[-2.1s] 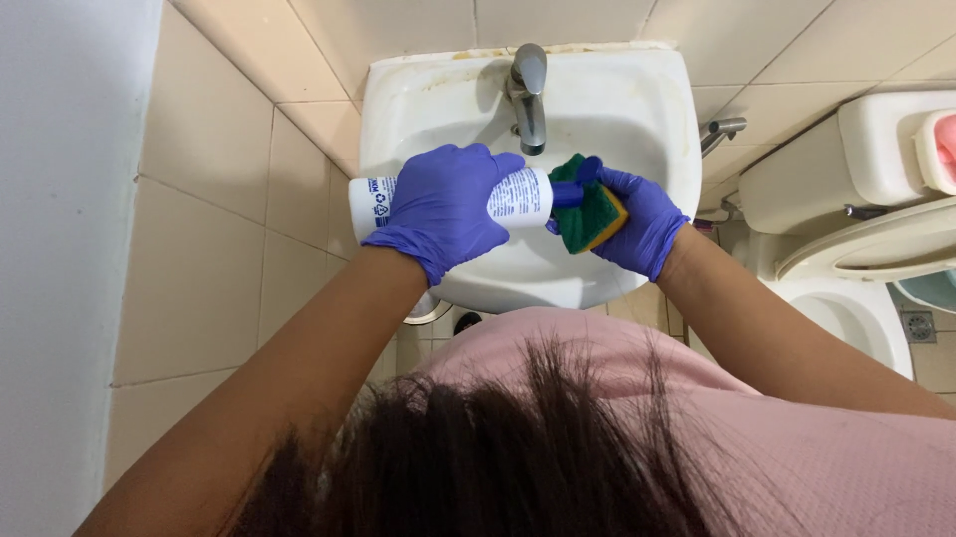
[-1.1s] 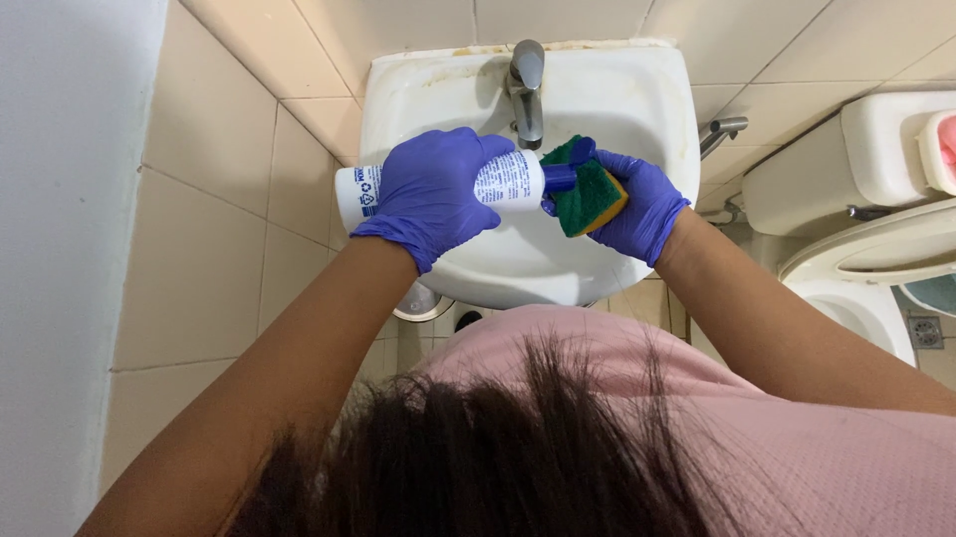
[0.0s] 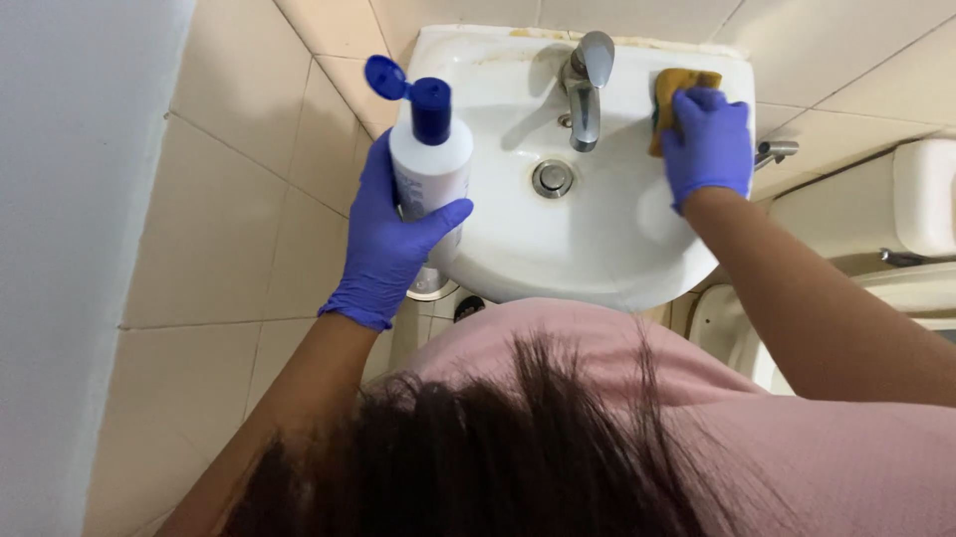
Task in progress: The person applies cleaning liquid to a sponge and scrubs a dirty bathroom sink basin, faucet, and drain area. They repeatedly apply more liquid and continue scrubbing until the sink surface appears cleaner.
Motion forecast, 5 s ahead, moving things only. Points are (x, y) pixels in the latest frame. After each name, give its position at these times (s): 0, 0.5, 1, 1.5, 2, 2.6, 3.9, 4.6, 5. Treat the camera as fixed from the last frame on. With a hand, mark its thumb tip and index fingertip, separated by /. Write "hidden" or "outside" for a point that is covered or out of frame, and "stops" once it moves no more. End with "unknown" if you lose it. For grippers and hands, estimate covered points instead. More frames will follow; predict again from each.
white bottle with blue flip cap: (432, 179) (442, 180) (443, 184) (446, 187) (446, 186) (445, 186) (456, 186) stops
green and yellow sponge: (681, 104) (685, 106) (651, 94) (665, 91) (683, 185) (707, 194) (550, 244) (574, 245) (532, 245)
left hand: (468, 205)/(416, 133) (474, 212)/(419, 136) (474, 217)/(418, 138) (478, 224)/(428, 143) (482, 218)/(424, 135) (482, 218)/(423, 136) (492, 220)/(440, 138) stops
right hand: (668, 128)/(668, 110) (670, 136)/(675, 110) (656, 89)/(653, 101) (671, 106)/(675, 91) (695, 191)/(682, 169) (716, 212)/(705, 187) (567, 263)/(554, 251) (581, 253)/(575, 247) (545, 265)/(534, 250)

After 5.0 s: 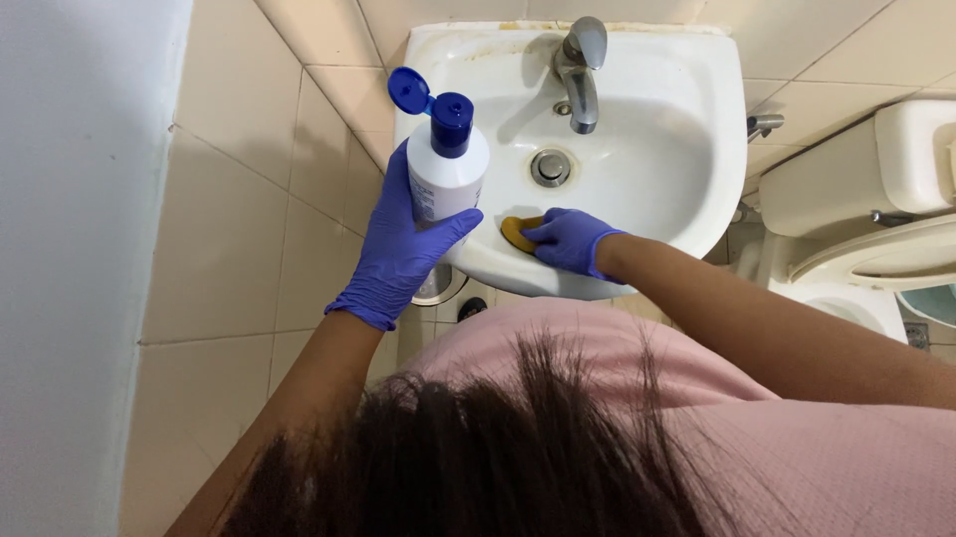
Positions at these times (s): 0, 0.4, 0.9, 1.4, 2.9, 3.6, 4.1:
white bottle with blue flip cap: (445, 179) (436, 179) (430, 177) (434, 178) (419, 169) (387, 169) (338, 178)
green and yellow sponge: (524, 233) (620, 208) (593, 218) (561, 237) (659, 212) (577, 225) (446, 179)
left hand: (481, 209)/(425, 132) (472, 211)/(416, 134) (469, 211)/(415, 139) (469, 213)/(415, 142) (455, 198)/(399, 135) (423, 189)/(357, 140) (381, 196)/(301, 149)
right hand: (538, 252)/(526, 237) (632, 225)/(617, 215) (600, 234)/(595, 223) (573, 257)/(569, 256) (676, 239)/(654, 225) (585, 237)/(581, 235) (446, 193)/(462, 184)

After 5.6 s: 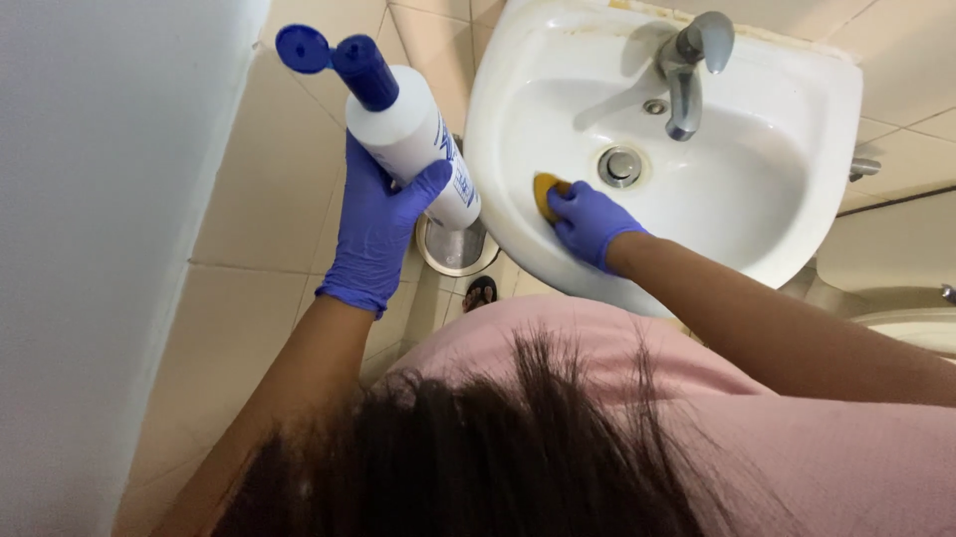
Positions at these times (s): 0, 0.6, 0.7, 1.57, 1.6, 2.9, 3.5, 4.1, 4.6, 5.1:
white bottle with blue flip cap: (409, 140) (439, 134) (436, 133) (461, 142) (459, 141) (469, 142) (469, 143) (462, 142) (479, 146) (496, 177)
green and yellow sponge: (551, 197) (600, 205) (617, 215) (580, 167) (580, 167) (625, 193) (611, 194) (638, 193) (617, 203) (634, 215)
left hand: (460, 169)/(384, 100) (472, 173)/(413, 97) (471, 169)/(415, 96) (491, 177)/(437, 99) (491, 177)/(437, 99) (499, 182)/(445, 99) (500, 189)/(452, 104) (496, 185)/(446, 103) (512, 189)/(460, 104) (528, 215)/(543, 145)
right hand: (561, 225)/(548, 201) (599, 225)/(601, 218) (620, 232)/(622, 224) (581, 189)/(589, 174) (580, 193)/(590, 177) (629, 215)/(633, 199) (622, 211)/(623, 199) (644, 212)/(637, 196) (631, 219)/(623, 206) (645, 232)/(640, 217)

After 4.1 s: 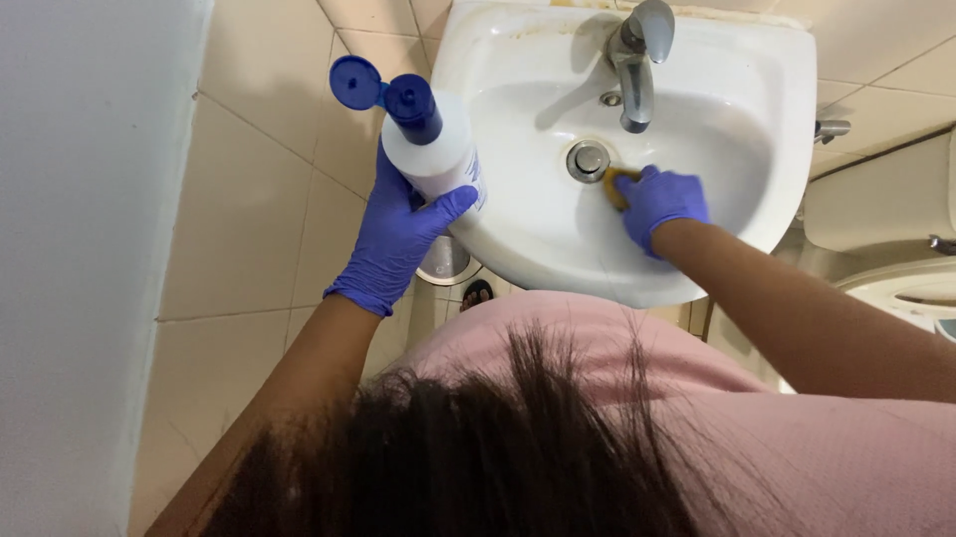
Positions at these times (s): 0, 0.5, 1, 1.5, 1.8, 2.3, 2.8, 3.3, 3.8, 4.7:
white bottle with blue flip cap: (433, 155) (450, 158) (471, 186) (459, 175) (461, 184) (432, 152) (454, 179) (443, 188) (443, 180) (440, 165)
green and yellow sponge: (618, 186) (599, 198) (616, 209) (611, 213) (610, 210) (558, 196) (549, 183) (546, 181) (544, 186) (536, 174)
left hand: (472, 195)/(413, 118) (487, 197)/(427, 117) (507, 221)/(515, 150) (493, 212)/(494, 171) (499, 219)/(497, 153) (472, 189)/(401, 102) (474, 221)/(430, 132) (462, 228)/(439, 151) (458, 227)/(442, 145) (452, 215)/(428, 138)
right hand: (626, 205)/(617, 189) (614, 213)/(605, 201) (629, 224)/(623, 210) (625, 228)/(610, 213) (621, 223)/(619, 209) (568, 220)/(568, 205) (561, 208)/(557, 191) (557, 208)/(550, 185) (551, 210)/(552, 187) (544, 201)/(545, 180)

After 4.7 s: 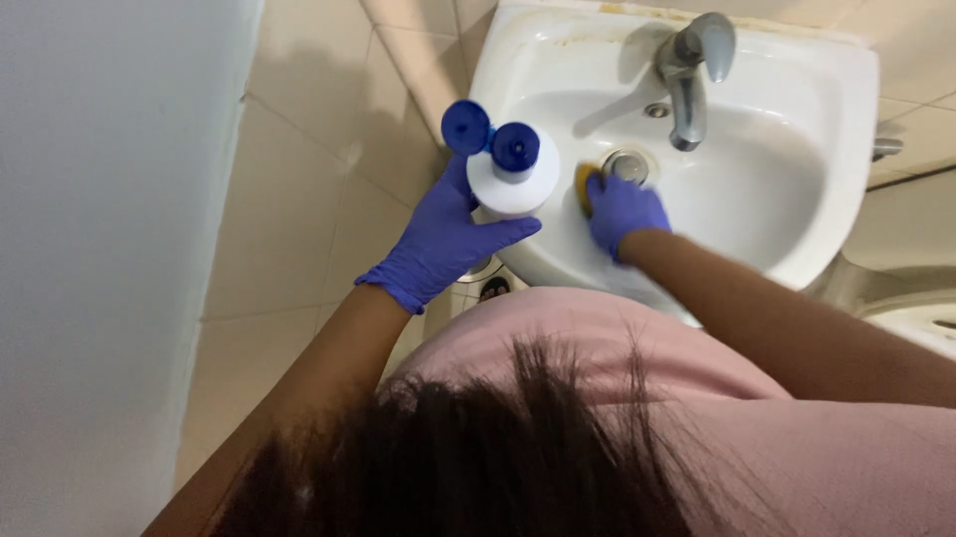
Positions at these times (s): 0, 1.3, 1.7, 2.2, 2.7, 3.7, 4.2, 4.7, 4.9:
white bottle with blue flip cap: (511, 178) (503, 169) (500, 162) (497, 160) (493, 162) (496, 168) (507, 164) (500, 160) (502, 156)
green and yellow sponge: (589, 186) (605, 210) (649, 171) (635, 146) (597, 206) (579, 225) (604, 216) (693, 176) (697, 173)
left hand: (521, 230)/(499, 149) (532, 217)/(493, 136) (527, 215)/(492, 135) (530, 210)/(491, 132) (524, 204)/(483, 133) (530, 216)/(489, 140) (533, 214)/(496, 134) (533, 207)/(498, 132) (536, 205)/(502, 129)
right hand: (596, 214)/(597, 192) (626, 228)/(618, 209) (649, 197)/(653, 188) (643, 163)/(645, 158) (595, 226)/(580, 193) (597, 238)/(570, 206) (611, 227)/(596, 204) (716, 149)/(688, 160) (701, 153)/(682, 153)

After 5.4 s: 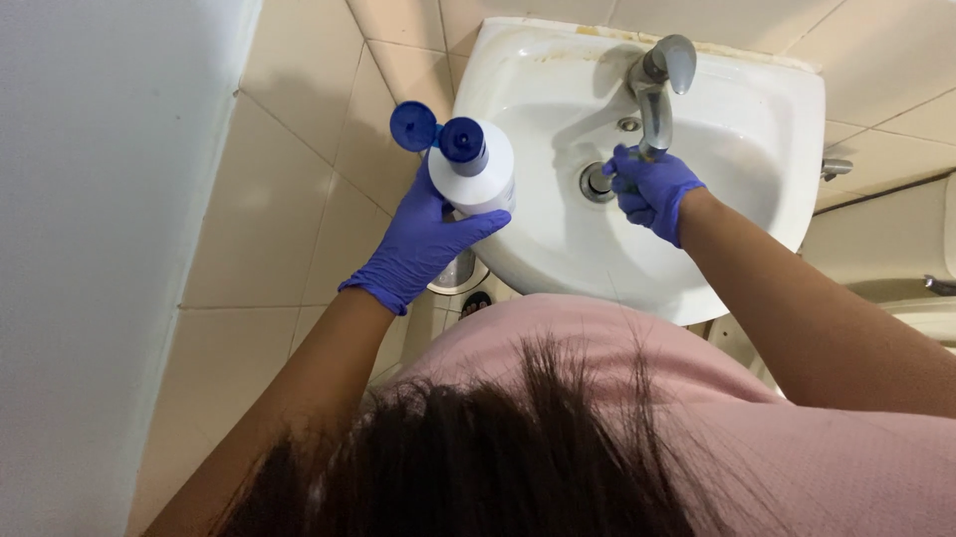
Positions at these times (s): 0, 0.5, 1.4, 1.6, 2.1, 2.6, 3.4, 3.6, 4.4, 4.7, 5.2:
green and yellow sponge: (630, 172) (645, 185) (721, 148) (630, 195) (620, 169) (618, 180) (679, 138) (700, 124) (772, 75) (691, 81) (693, 72)
left hand: (503, 220)/(467, 145) (502, 219)/(465, 146) (507, 217)/(468, 147) (502, 215)/(463, 145) (504, 219)/(466, 145) (503, 217)/(469, 144) (502, 220)/(472, 144) (499, 212)/(465, 152) (496, 213)/(458, 154) (497, 219)/(454, 149) (493, 223)/(452, 162)
right hand: (616, 150)/(612, 161) (630, 158)/(632, 182) (711, 97)/(698, 113) (625, 158)/(607, 163) (626, 131)/(602, 127) (608, 158)/(603, 132) (668, 150)/(669, 176) (707, 54)/(682, 109) (763, 71)/(794, 51) (669, 85)/(666, 85) (671, 90)/(683, 79)

